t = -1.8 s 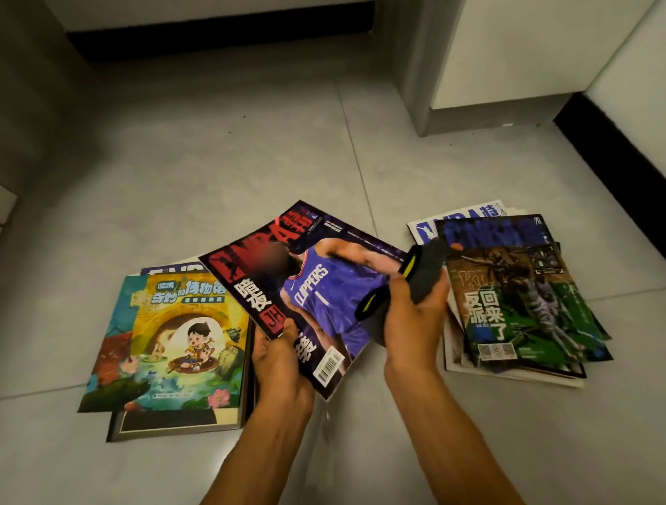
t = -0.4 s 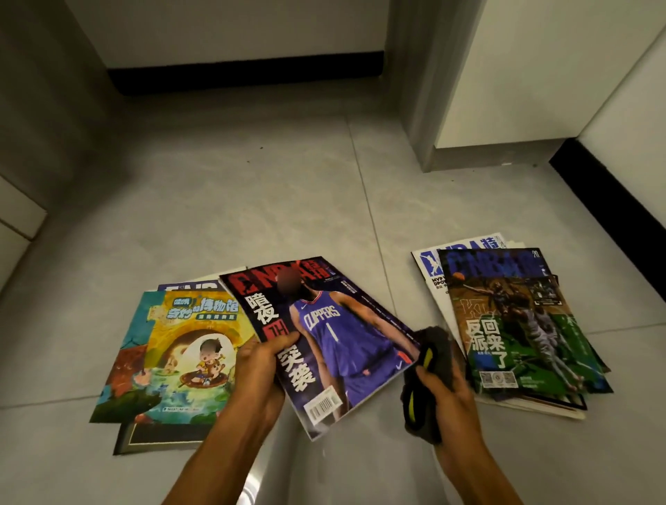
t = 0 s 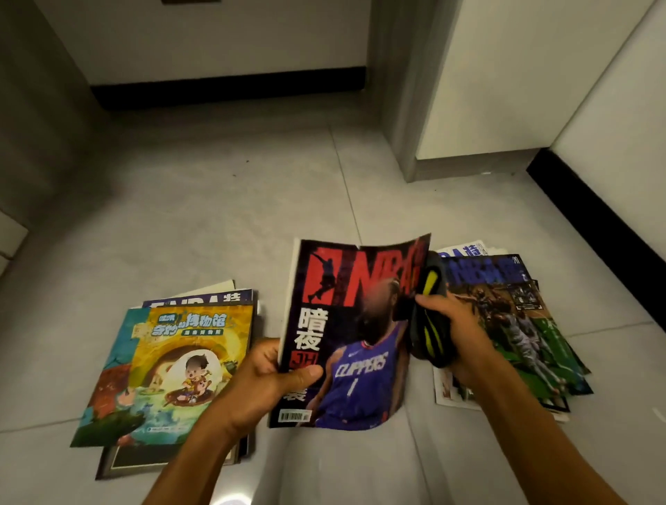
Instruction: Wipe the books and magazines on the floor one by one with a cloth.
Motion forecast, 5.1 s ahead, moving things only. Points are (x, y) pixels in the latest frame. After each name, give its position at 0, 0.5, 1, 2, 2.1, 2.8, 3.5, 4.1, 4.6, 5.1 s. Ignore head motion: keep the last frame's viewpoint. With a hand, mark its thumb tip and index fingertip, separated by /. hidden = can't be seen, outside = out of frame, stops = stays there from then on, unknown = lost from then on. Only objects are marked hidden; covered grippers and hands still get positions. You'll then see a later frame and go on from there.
dark gray cloth with yellow stripes: (431, 310) (439, 283) (386, 257) (362, 352) (362, 345) (416, 405) hidden hidden hidden (383, 362)
NBA magazine with purple Clippers cover and white reverse: (349, 333) (342, 325) (336, 322) (299, 333) (316, 346) (333, 309) (417, 315) (470, 318) stops
yellow and teal children's picture book: (172, 373) (172, 373) (172, 373) (172, 373) (172, 373) (172, 373) (172, 373) hidden hidden (351, 368)
left hand: (318, 371)/(321, 354) (312, 324)/(309, 316) (316, 310)/(333, 295) (282, 312)/(281, 302) (298, 321)/(298, 312) (299, 282)/(302, 275) unknown
right hand: (417, 308)/(411, 297) (423, 281)/(430, 250) (368, 264)/(359, 220) (358, 374)/(364, 321) (366, 359)/(361, 314) (413, 349)/(422, 339) unknown

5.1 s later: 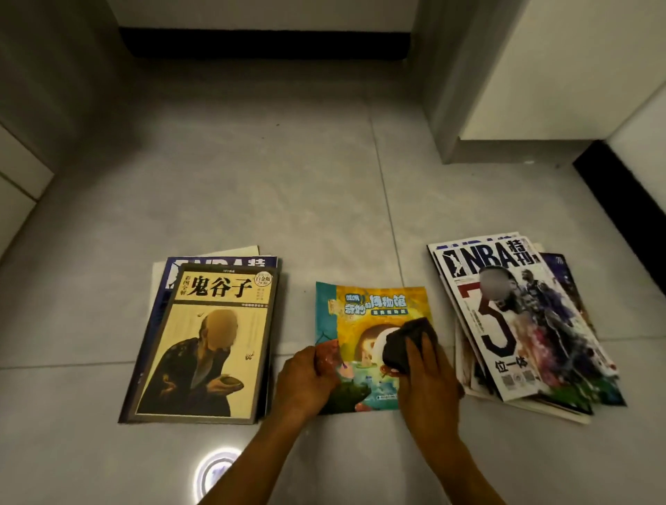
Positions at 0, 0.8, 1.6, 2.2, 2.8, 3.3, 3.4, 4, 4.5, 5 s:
dark gray cloth with yellow stripes: (406, 345) (364, 318) (372, 303) (330, 318) (354, 299) (339, 313) (330, 330) (358, 372) (369, 393) (403, 342)
left hand: (338, 357)/(329, 353) (338, 373)/(333, 360) (340, 369)/(331, 357) (338, 373)/(327, 361) (336, 369)/(324, 357) (337, 371)/(327, 365) (336, 372)/(326, 366) (337, 337)/(324, 370) (341, 342)/(324, 369) (338, 368)/(326, 371)
right hand: (394, 377)/(406, 348) (359, 359)/(363, 322) (368, 319)/(373, 305) (344, 334)/(328, 309) (361, 317)/(356, 292) (345, 338)/(338, 306) (341, 350)/(326, 319) (369, 385)/(350, 356) (367, 424)/(352, 387) (402, 354)/(403, 322)

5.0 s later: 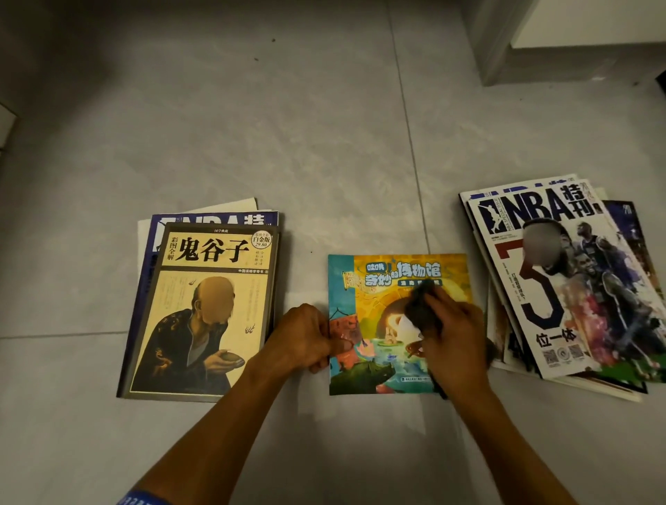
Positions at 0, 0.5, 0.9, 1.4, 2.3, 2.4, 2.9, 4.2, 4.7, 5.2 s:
dark gray cloth with yellow stripes: (426, 310) (439, 261) (402, 327) (416, 284) (414, 302) (359, 297) (458, 298) (584, 286) (544, 277) (561, 224)
yellow and teal children's picture book: (403, 323) (403, 323) (403, 323) (402, 331) (431, 342) (441, 323) (414, 356) (420, 285) (432, 295) (419, 277)
left hand: (350, 340)/(337, 342) (349, 341)/(339, 341) (349, 342)/(340, 344) (346, 312)/(349, 307) (390, 305)/(392, 326) (387, 315)/(401, 331) (411, 295)/(390, 328) (340, 272)/(331, 259) (374, 304)/(380, 286) (378, 275)/(376, 288)
right hand: (424, 324)/(427, 288) (438, 293)/(447, 258) (378, 394)/(395, 335) (418, 270)/(417, 244) (398, 283)/(387, 236) (355, 303)/(341, 251) (447, 275)/(426, 237) (585, 238)/(564, 212) (464, 267)/(467, 241) (553, 237)/(552, 194)

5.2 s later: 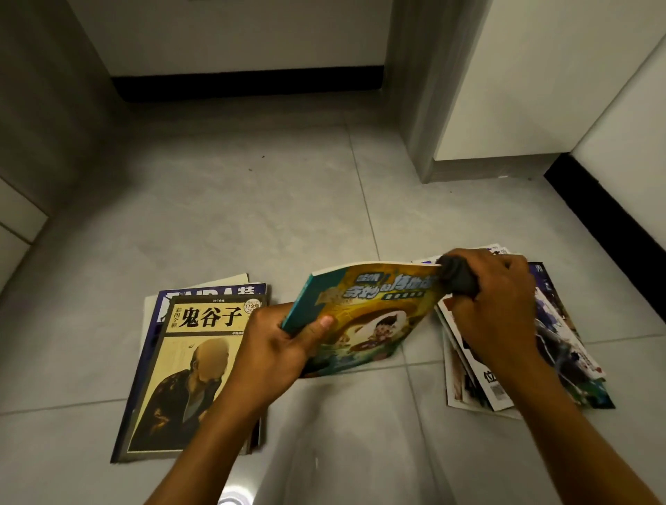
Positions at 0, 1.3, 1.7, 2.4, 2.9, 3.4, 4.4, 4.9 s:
dark gray cloth with yellow stripes: (458, 276) (442, 342) (432, 336) (368, 331) (456, 374) (440, 377) (372, 438) (300, 426)
yellow and teal children's picture book: (364, 314) (382, 297) (379, 323) (412, 338) (380, 279) (389, 296) (484, 318) (484, 318)
thick tan book with robed sage on cover: (196, 375) (196, 375) (196, 375) (196, 375) (196, 375) (196, 375) (196, 375) (211, 371)
left hand: (335, 313)/(333, 320) (321, 349)/(333, 294) (348, 323)/(364, 300) (373, 331)/(380, 340) (340, 298)/(356, 278) (386, 374)/(404, 314) (226, 358)/(179, 344) (217, 367)/(188, 365)
right hand: (455, 285)/(449, 257) (419, 311)/(413, 301) (403, 318)/(424, 278) (359, 332)/(358, 291) (439, 346)/(434, 334) (428, 322)/(419, 306) (368, 404)/(359, 396) (300, 409)/(298, 391)

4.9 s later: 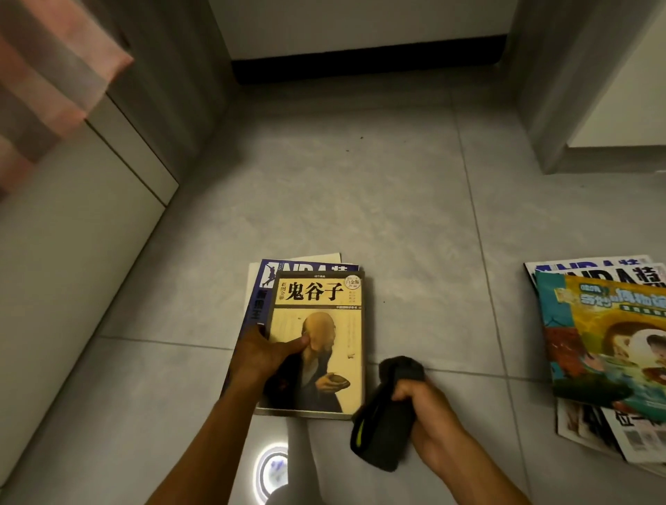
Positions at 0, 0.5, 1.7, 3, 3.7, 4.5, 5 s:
dark gray cloth with yellow stripes: (387, 413) (521, 467) (407, 340) (420, 366) (472, 321) (419, 372) (416, 391)
thick tan book with robed sage on cover: (312, 342) (444, 373) (459, 385) stops
left hand: (311, 338)/(284, 331) (404, 355)/(405, 355) (415, 377)/(408, 372) (384, 349)/(394, 345) (389, 355)/(397, 349) (371, 342)/(378, 332) (367, 326)/(373, 315)
right hand: (390, 397)/(386, 378) (510, 436)/(511, 427) (418, 367)/(405, 336) (405, 396)/(404, 349) (459, 341)/(471, 310) (410, 416)/(410, 368) (411, 456)/(409, 392)

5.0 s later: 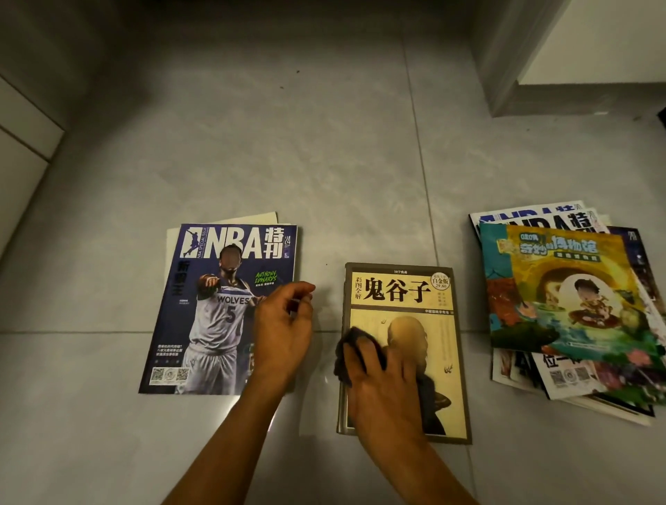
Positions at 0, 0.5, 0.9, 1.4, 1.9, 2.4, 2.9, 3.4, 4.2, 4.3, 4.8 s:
dark gray cloth with yellow stripes: (361, 356) (357, 345) (446, 390) (423, 338) (420, 281) (439, 285) (456, 366) (442, 227) (383, 326) (356, 344) (345, 350)
thick tan book with robed sage on cover: (403, 350) (403, 350) (403, 350) (403, 350) (403, 350) (403, 350) (419, 341) (408, 289) (379, 314) (378, 317) (378, 311)
left hand: (305, 296)/(311, 283) (299, 297)/(305, 284) (347, 329)/(351, 316) (350, 340)/(352, 321) (351, 336)/(346, 322) (355, 336)/(348, 322) (412, 345)/(392, 317) (399, 309)/(392, 275) (339, 370)/(336, 346) (332, 368)/(335, 347) (326, 369)/(326, 345)
right hand: (356, 421)/(354, 358) (355, 375)/(351, 331) (427, 443)/(431, 386) (406, 335)/(418, 296) (407, 295)/(421, 268) (426, 318)/(438, 283) (446, 380)/(462, 346) (437, 264)/(413, 216) (334, 361)/(323, 314) (309, 379)/(292, 335) (311, 375)/(291, 335)

